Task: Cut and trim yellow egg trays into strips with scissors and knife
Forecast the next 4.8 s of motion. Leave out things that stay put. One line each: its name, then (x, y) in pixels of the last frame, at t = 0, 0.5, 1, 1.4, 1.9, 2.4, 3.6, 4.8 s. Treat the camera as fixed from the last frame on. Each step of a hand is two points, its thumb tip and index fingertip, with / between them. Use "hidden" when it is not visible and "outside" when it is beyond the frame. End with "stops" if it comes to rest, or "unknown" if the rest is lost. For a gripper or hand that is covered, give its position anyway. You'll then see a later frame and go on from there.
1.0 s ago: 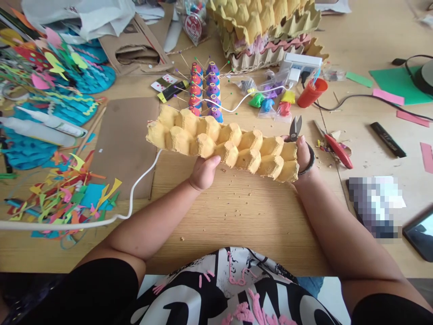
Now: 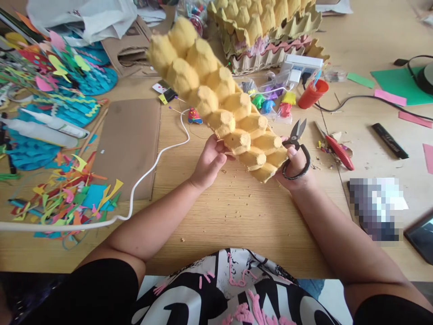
yellow egg tray strip: (215, 101) (207, 92) (208, 94) (210, 96) (215, 96) (218, 98) (212, 97) (215, 100)
black-handled scissors: (295, 147) (280, 151) (274, 157) (273, 159) (273, 171) (277, 183) (279, 183) (275, 178)
left hand: (222, 157)/(229, 135) (226, 154)/(226, 134) (216, 147)/(217, 127) (217, 142)/(217, 123) (219, 143)/(217, 125) (220, 143)/(218, 130) (218, 142)/(213, 121) (216, 141)/(220, 127)
right hand: (286, 146)/(279, 142) (258, 167)/(264, 148) (267, 164)/(260, 153) (264, 161)/(261, 164) (260, 177)/(264, 179) (264, 187)/(280, 190) (264, 187)/(283, 191) (262, 183)/(278, 188)

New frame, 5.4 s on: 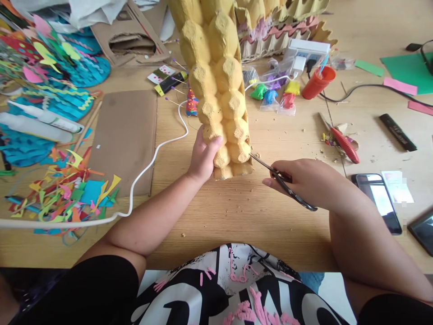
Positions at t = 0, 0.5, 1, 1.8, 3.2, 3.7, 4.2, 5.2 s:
yellow egg tray strip: (218, 88) (220, 88) (222, 88) (212, 85) (210, 85) (207, 87) (210, 85) (229, 90)
black-handled scissors: (278, 176) (278, 164) (277, 163) (289, 165) (277, 168) (273, 171) (272, 170) (276, 147)
left hand: (219, 136)/(218, 121) (219, 138)/(221, 122) (220, 139)/(221, 122) (214, 133)/(216, 113) (213, 131)/(220, 115) (209, 129)/(221, 117) (214, 133)/(217, 115) (223, 139)/(228, 124)
right hand: (263, 179)/(280, 184) (265, 171)/(277, 165) (262, 169)/(277, 163) (274, 170)/(287, 168) (263, 178)/(272, 168) (260, 177)/(266, 174) (257, 179)/(268, 171) (252, 164)/(263, 145)

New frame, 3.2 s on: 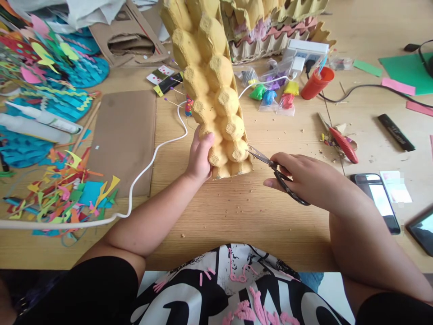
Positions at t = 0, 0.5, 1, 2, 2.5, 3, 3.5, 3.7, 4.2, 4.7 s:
yellow egg tray strip: (208, 86) (206, 88) (209, 86) (228, 91) (232, 94) (227, 92) (231, 94) (224, 92) (205, 87) (210, 83)
black-handled scissors: (276, 169) (272, 171) (271, 171) (275, 147) (275, 155) (278, 149) (272, 152) (274, 149) (275, 145) (277, 150)
left hand: (211, 132)/(218, 115) (208, 130)/(220, 117) (213, 134)/(216, 115) (222, 140)/(226, 125) (224, 142)/(228, 126) (222, 139)/(225, 125) (225, 141)/(228, 126) (220, 138)/(224, 123) (209, 131)/(212, 113) (217, 138)/(216, 118)
right hand: (262, 179)/(272, 168) (259, 177)/(265, 174) (256, 180)/(267, 171) (251, 165)/(262, 146) (260, 156)/(263, 148) (256, 156)/(263, 146) (258, 159)/(260, 147) (262, 156)/(263, 144) (261, 151)/(269, 143) (260, 153)/(267, 145)

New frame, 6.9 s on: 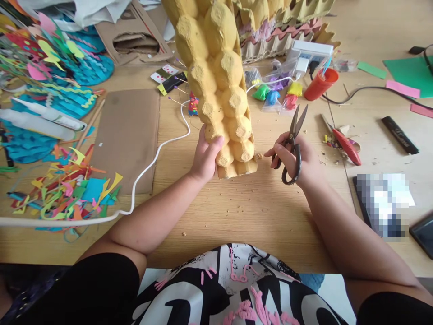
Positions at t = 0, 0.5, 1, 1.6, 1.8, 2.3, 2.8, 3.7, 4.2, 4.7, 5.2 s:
yellow egg tray strip: (218, 85) (195, 78) (182, 79) (189, 81) (188, 81) (188, 82) (193, 84) (188, 83) (188, 82) (187, 81) (184, 80)
black-handled scissors: (291, 143) (279, 156) (265, 182) (262, 179) (261, 179) (261, 179) (259, 178) stops
left hand: (220, 137)/(219, 116) (216, 133)/(207, 108) (212, 133)/(195, 104) (217, 143)/(197, 109) (217, 144)/(199, 111) (217, 144)/(199, 111) (221, 150)/(201, 113) (217, 144)/(197, 110) (216, 144)/(200, 111) (216, 144)/(203, 112) (213, 138)/(204, 113)
right hand: (272, 144)/(277, 146) (260, 155)/(270, 162) (249, 185)/(268, 189) (245, 178)/(263, 186) (245, 178)/(262, 185) (244, 178)/(261, 186) (244, 178)/(260, 186) stops

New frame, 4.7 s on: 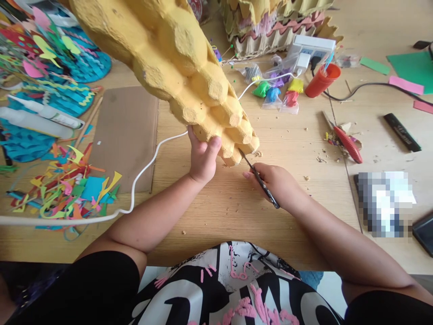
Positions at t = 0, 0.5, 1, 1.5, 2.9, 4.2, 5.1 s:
left hand: (215, 142)/(202, 109) (212, 136)/(203, 110) (213, 136)/(196, 106) (212, 139)/(196, 106) (211, 141)/(196, 106) (212, 136)/(212, 108) (204, 125)/(202, 98)

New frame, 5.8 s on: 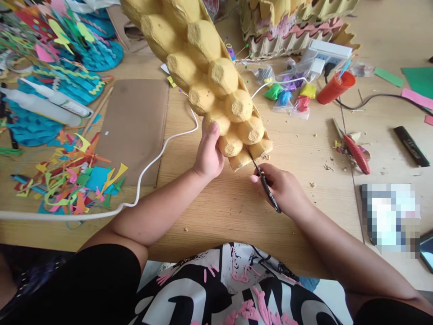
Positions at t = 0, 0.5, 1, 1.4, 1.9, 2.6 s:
yellow egg tray strip: (203, 72) (204, 76) (204, 78) (204, 77) (205, 78) (206, 84)

